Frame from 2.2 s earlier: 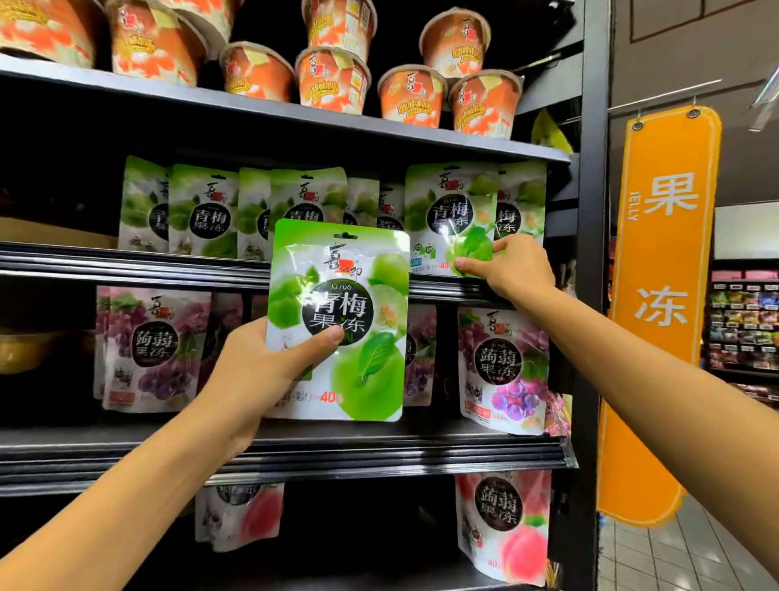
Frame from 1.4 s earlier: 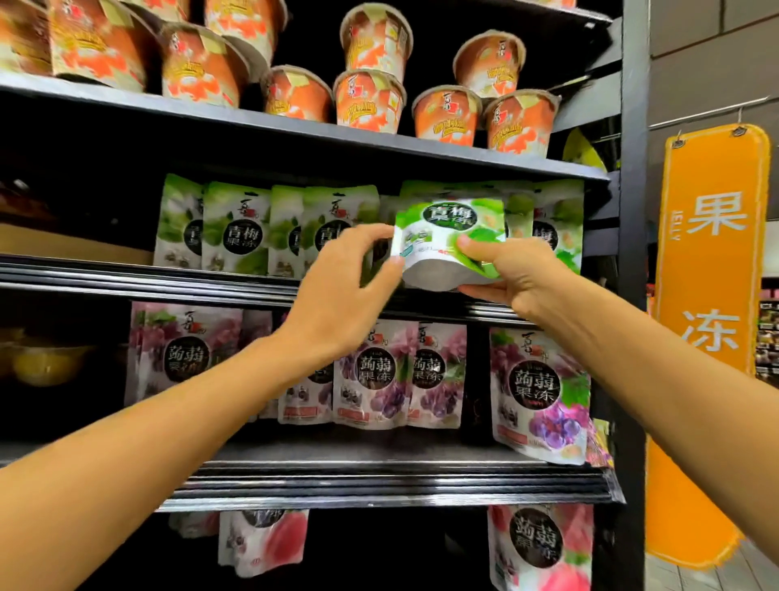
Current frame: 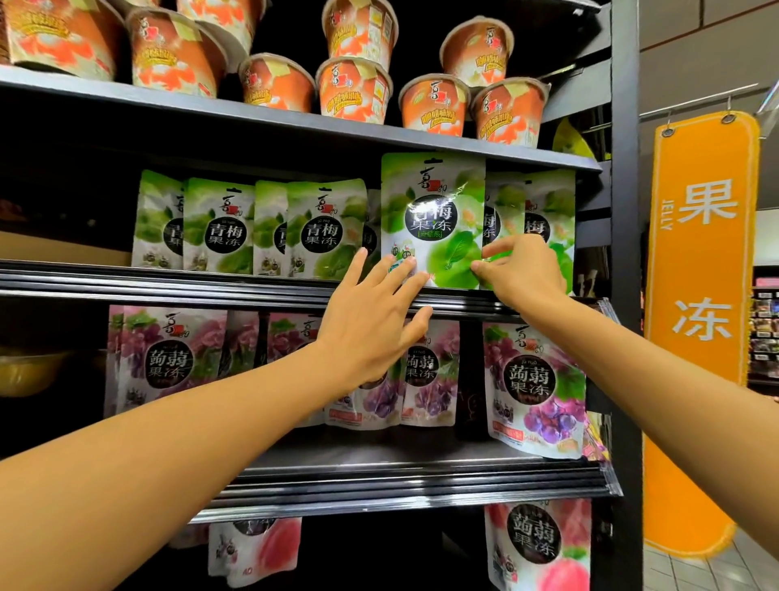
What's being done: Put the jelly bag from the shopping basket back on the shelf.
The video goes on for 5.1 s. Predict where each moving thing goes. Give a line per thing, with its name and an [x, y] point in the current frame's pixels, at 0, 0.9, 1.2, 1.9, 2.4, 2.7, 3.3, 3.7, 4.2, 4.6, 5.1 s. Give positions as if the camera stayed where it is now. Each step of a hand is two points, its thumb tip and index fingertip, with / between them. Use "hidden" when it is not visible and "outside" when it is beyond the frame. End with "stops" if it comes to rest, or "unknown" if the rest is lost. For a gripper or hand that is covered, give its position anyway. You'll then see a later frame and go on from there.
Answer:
pink grape jelly bag: hidden hidden hidden outside hidden hidden hidden outside outside outside [480, 567]
pink grape jelly bag: hidden hidden hidden outside hidden hidden hidden outside outside outside [272, 532]
left hand: [430, 304]/[424, 270] outside outside unknown
right hand: [469, 257]/[478, 251] outside outside unknown

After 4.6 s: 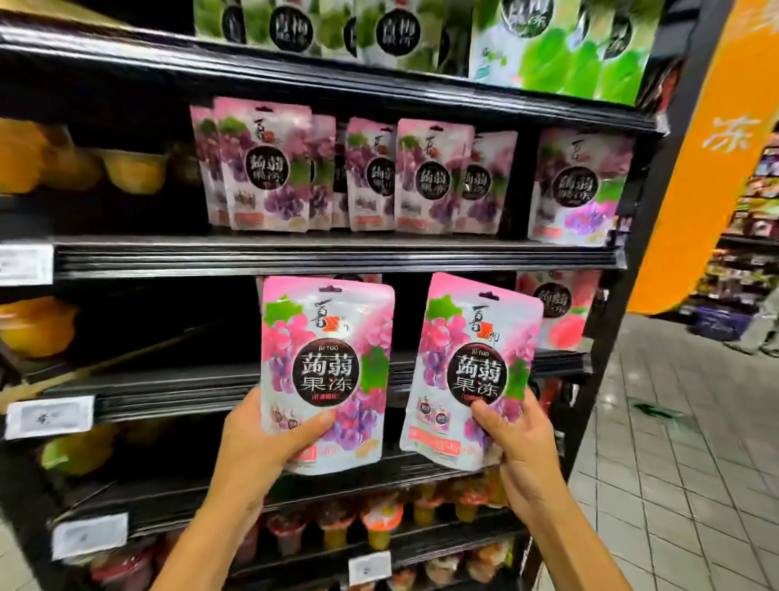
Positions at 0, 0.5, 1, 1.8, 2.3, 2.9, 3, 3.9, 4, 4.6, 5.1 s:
pink grape jelly bag: [472, 372] [578, 263] [582, 201] [565, 184] [565, 183] [640, 155] stops
pink grape jelly bag: [325, 372] [418, 269] [459, 246] [474, 240] [482, 241] [512, 219] [512, 215] [500, 182] [496, 183] [502, 186] [516, 185]
left hand: [336, 428]/[312, 385] [436, 305]/[409, 280] [479, 275]/[451, 252] [500, 267]/[462, 248] [507, 266]/[467, 249] [526, 240]/[499, 225] [520, 228]/[500, 223] [506, 239]/[502, 199] [508, 241]/[504, 203] [510, 243]/[510, 212] [527, 244]/[525, 214]
right hand: [470, 411]/[481, 380] [569, 294]/[576, 275] [564, 219]/[575, 214] [548, 232]/[556, 215] [553, 231]/[565, 216] [545, 220]/[541, 213] [532, 225]/[532, 207] [513, 193]/[525, 173] [510, 194]/[522, 174] [522, 216]/[531, 197] [540, 212]/[547, 198]

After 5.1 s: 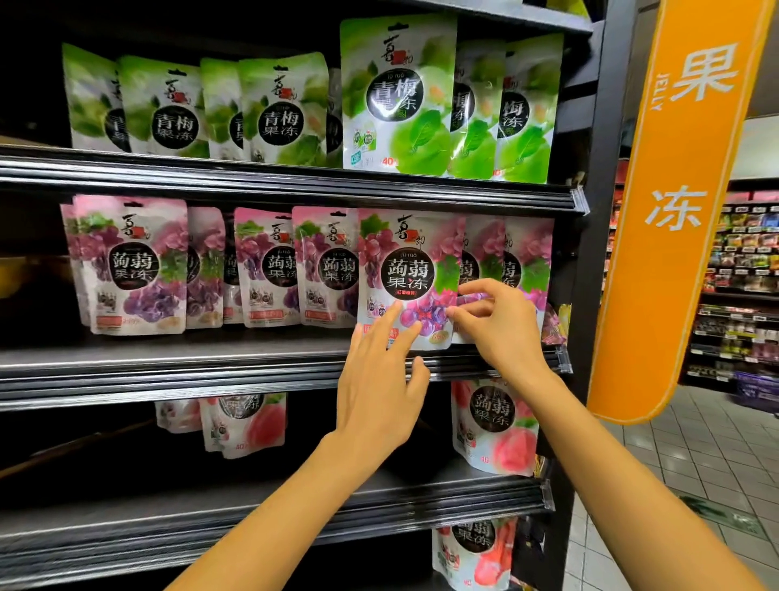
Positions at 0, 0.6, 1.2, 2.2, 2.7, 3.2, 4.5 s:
pink grape jelly bag: hidden hidden hidden outside outside outside [357, 409]
pink grape jelly bag: hidden hidden outside outside outside outside [175, 443]
left hand: [419, 351]/[420, 312] [393, 367]/[402, 331] outside outside outside outside [158, 492]/[168, 453]
right hand: [446, 306]/[455, 289] [455, 315]/[457, 299] outside outside outside outside [332, 461]/[384, 411]

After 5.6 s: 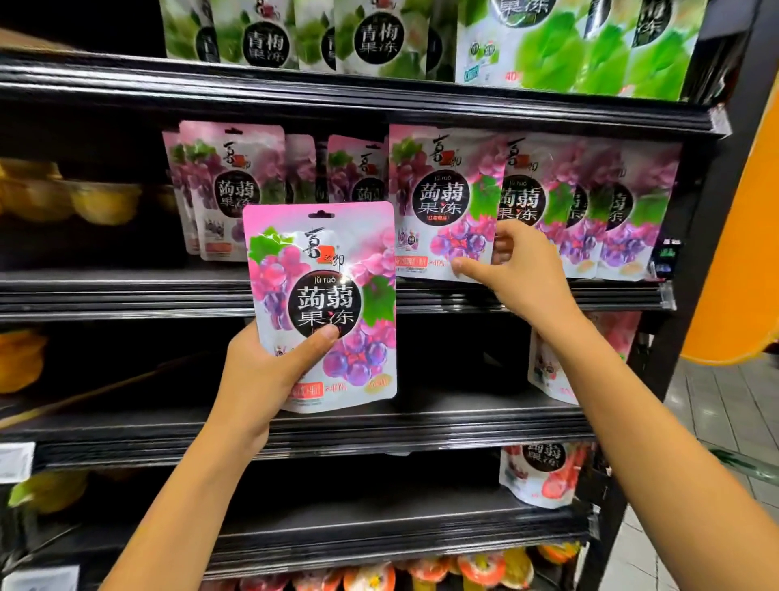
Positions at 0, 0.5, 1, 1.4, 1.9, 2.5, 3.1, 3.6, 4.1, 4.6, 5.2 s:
pink grape jelly bag: [444, 203] [442, 204] [459, 193] stops
pink grape jelly bag: [324, 306] [342, 301] [383, 254] [384, 206] [374, 201] [380, 202] hidden hidden hidden hidden hidden
left hand: [331, 333]/[322, 313] [351, 330]/[340, 308] [386, 266]/[369, 260] [373, 273]/[357, 226] [390, 301]/[361, 245] [395, 306]/[374, 260] outside outside outside outside outside
right hand: [451, 262]/[479, 251] [472, 261]/[485, 238] [400, 285]/[402, 277] [395, 231]/[402, 228] [407, 247]/[414, 242] [426, 256]/[435, 250] outside outside outside outside outside

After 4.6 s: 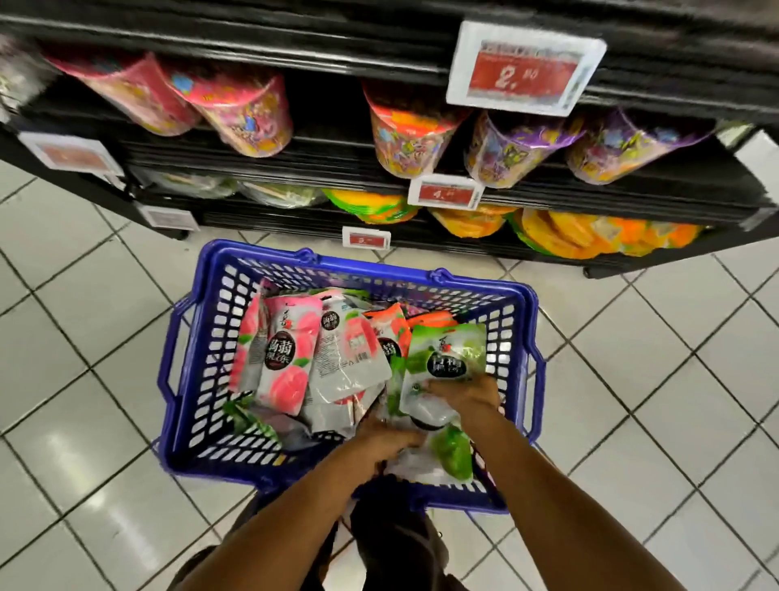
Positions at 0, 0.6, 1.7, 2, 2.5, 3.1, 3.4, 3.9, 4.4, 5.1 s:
green plum jelly bag: [428, 444] [176, 170] hidden hidden hidden hidden hidden hidden hidden hidden
left hand: [423, 432]/[421, 432] outside/[68, 325] unknown

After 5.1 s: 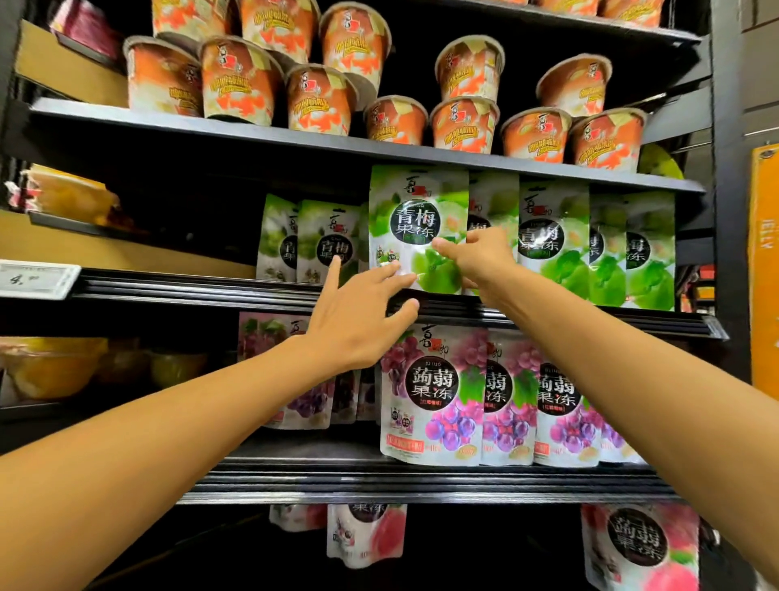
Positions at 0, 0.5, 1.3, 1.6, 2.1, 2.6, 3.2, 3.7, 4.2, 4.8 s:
left hand: [416, 295]/[415, 268] [420, 302]/[419, 269] outside outside unknown
right hand: [426, 241]/[449, 243] [459, 264]/[468, 261] outside outside unknown

